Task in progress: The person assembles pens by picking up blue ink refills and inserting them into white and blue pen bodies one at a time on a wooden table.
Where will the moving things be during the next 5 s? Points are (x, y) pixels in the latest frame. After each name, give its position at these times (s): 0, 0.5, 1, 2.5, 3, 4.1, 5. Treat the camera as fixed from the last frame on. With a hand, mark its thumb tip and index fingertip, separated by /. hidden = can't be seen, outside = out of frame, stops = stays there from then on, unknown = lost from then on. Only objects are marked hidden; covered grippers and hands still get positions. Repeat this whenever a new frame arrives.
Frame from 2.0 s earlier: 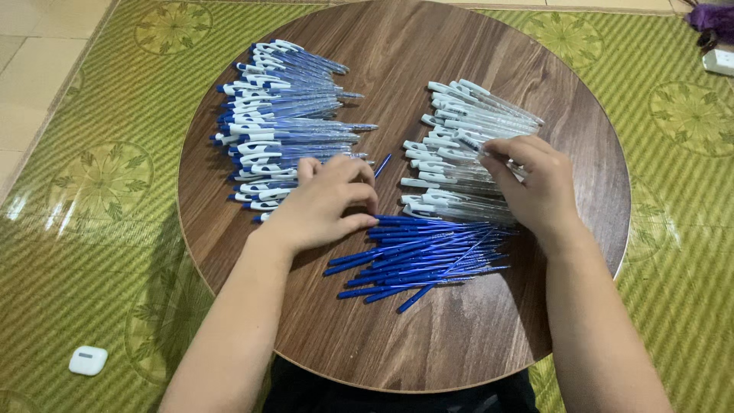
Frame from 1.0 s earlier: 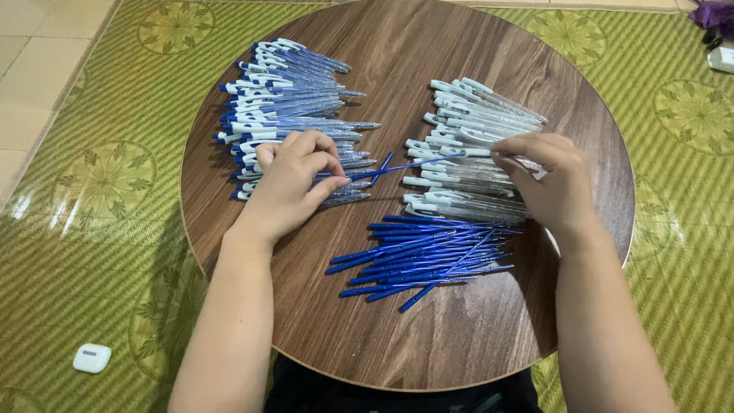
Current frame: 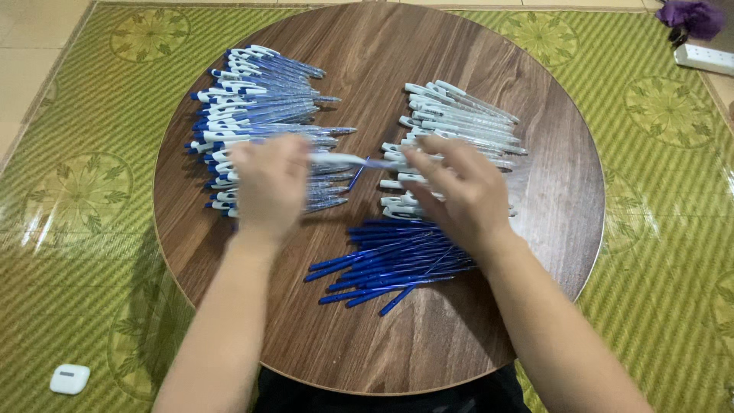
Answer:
clear pen body with white clip: (358, 162) (258, 143) (259, 144) (259, 144) (259, 144) hidden hidden
clear pen body with white clip: hidden (437, 186) (447, 179) (479, 147) (490, 191) (511, 220) (502, 231)
blue ink refill: hidden hidden hidden (376, 164) (352, 130) stops
left hand: (306, 148)/(305, 159) (179, 122)/(190, 159) (215, 118)/(219, 127) (321, 178)/(316, 173) (300, 158)/(293, 161) stops
right hand: (405, 176)/(403, 152) (449, 180)/(443, 174) (452, 188)/(448, 180) (477, 151)/(479, 137) (485, 198)/(476, 176) (490, 211)/(484, 206) (491, 228)/(478, 220)

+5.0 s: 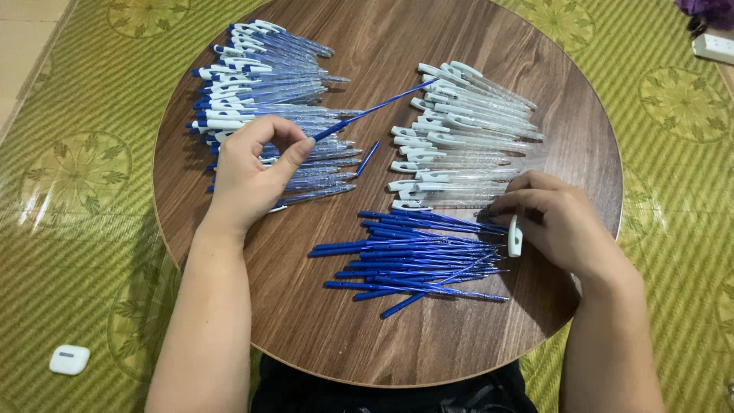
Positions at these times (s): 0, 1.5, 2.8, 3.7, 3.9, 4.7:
clear pen body with white clip: (516, 224) (514, 136) (512, 142) (502, 114) (494, 118) (404, 162)
blue ink refill: (370, 110) (384, 146) (383, 142) (378, 136) (383, 140) hidden
left hand: (311, 140)/(303, 145) (327, 152)/(323, 149) (323, 147)/(320, 145) (322, 147)/(314, 151) (326, 146)/(319, 145) (356, 150)/(348, 175)
right hand: (504, 220)/(491, 211) (459, 135)/(468, 117) (456, 137)/(457, 130) (501, 117)/(500, 97) (489, 122)/(489, 103) (415, 155)/(405, 154)

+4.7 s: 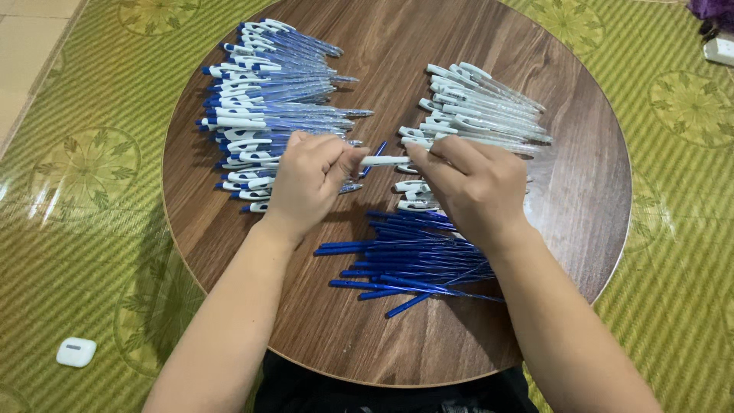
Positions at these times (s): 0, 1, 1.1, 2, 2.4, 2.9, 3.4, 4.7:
clear pen body with white clip: (411, 162) (321, 113) (349, 117) (387, 110) (303, 72) hidden hidden hidden
clear pen body with white clip: hidden hidden hidden hidden hidden hidden (470, 179) (489, 221)
short blue pen plunger: (375, 155) (375, 155) (375, 155) (375, 155) (375, 155) (375, 155) (375, 155) (421, 147)
left hand: (364, 150)/(355, 174) (273, 108)/(272, 99) (338, 141)/(339, 127) (366, 108)/(383, 106) (297, 81)/(276, 100) (336, 117)/(334, 113) (378, 205)/(381, 193) (417, 149)/(406, 152)
right hand: (422, 155)/(412, 154) (468, 163)/(463, 144) (468, 168)/(460, 151) (451, 170)/(453, 161) (452, 166)/(452, 160) (471, 157)/(469, 145) (453, 196)/(453, 179) (477, 223)/(493, 228)

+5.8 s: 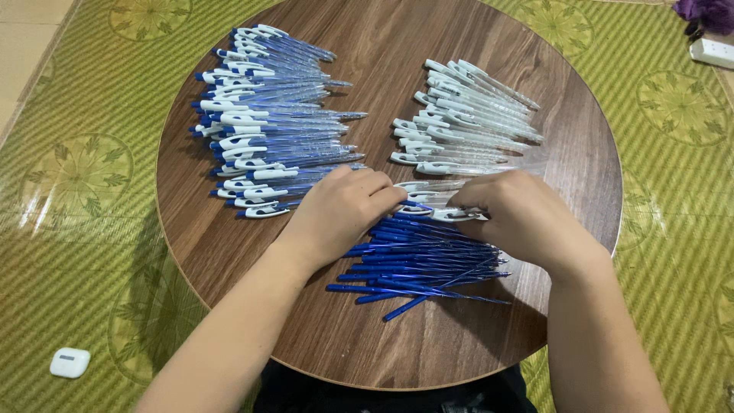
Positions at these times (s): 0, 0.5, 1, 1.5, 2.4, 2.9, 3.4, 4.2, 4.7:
clear pen body with white clip: (479, 215) (549, 184) (538, 209) (562, 197) (447, 166) (431, 177) (416, 180) (431, 176) (431, 178)
short blue pen plunger: (400, 203) (397, 197) (409, 197) (402, 187) (387, 163) hidden hidden hidden hidden
blue ink refill: (442, 210) (446, 204) (452, 207) (452, 192) hidden hidden hidden hidden hidden
left hand: (375, 203)/(397, 202) (385, 202)/(391, 194) (397, 199)/(402, 192) (384, 192)/(394, 183) (392, 164)/(397, 152) (385, 160)/(383, 200) (368, 158)/(362, 200) (385, 175)/(389, 167) (383, 173)/(382, 181)
right hand: (466, 229)/(455, 214) (540, 183)/(548, 181) (490, 211)/(493, 212) (537, 205)/(536, 191) (418, 174)/(421, 151) (423, 166)/(419, 175) (414, 173)/(399, 175) (421, 179)/(408, 162) (415, 181)/(415, 159)

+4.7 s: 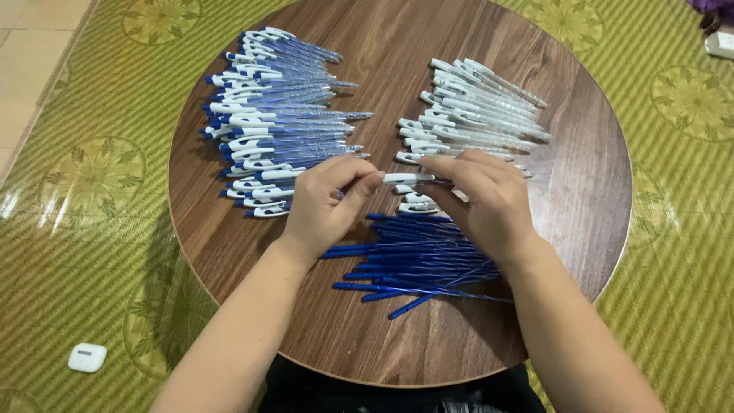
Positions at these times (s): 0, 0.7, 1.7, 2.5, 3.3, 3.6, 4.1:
clear pen body with white clip: (434, 179) (277, 128) hidden hidden hidden hidden hidden
clear pen body with white clip: hidden (472, 175) (484, 141) (536, 142) (435, 180) (429, 181) (427, 178)
blue ink refill: hidden (421, 223) (427, 222) (417, 163) hidden hidden hidden
left hand: (386, 175)/(385, 182) (206, 116)/(215, 138) (401, 222)/(398, 215) (364, 172)/(352, 176) (392, 174)/(379, 181) (382, 158)/(373, 203) (380, 168)/(378, 176)
right hand: (417, 182)/(417, 160) (468, 174)/(464, 155) (479, 159)/(471, 140) (532, 147)/(526, 138) (422, 183)/(418, 172) (425, 172)/(420, 185) (424, 177)/(415, 170)

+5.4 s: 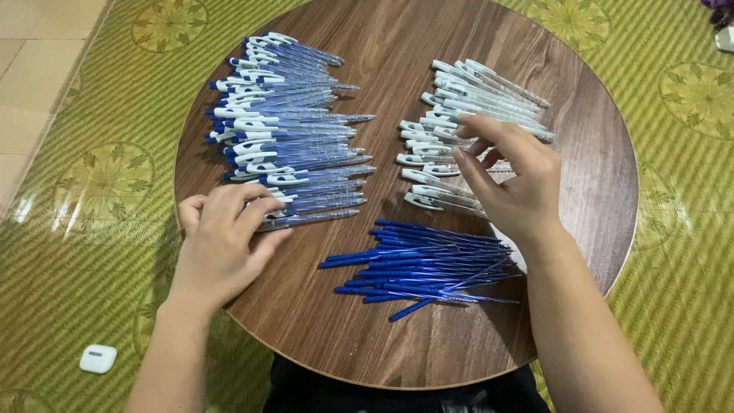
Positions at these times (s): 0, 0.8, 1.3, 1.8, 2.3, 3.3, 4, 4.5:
clear pen body with white clip: (453, 206) (453, 206) (454, 205) (496, 167) (529, 133) (441, 170) (278, 135) (280, 133)
blue ink refill: hidden hidden hidden (445, 241) (411, 164) (436, 169) hidden hidden
left hand: (284, 233)/(279, 210) (280, 202)/(291, 169) (313, 218)/(321, 189) (395, 229)/(386, 217) (360, 182)/(345, 183) (388, 179)/(387, 171) (208, 128)/(212, 138) (215, 143)/(217, 140)
right hand: (456, 147)/(463, 118) (456, 149)/(462, 121) (458, 209)/(453, 196) (480, 180)/(478, 159) (515, 141)/(514, 136) (428, 168)/(430, 162) (468, 147)/(471, 122) (478, 162)/(474, 142)

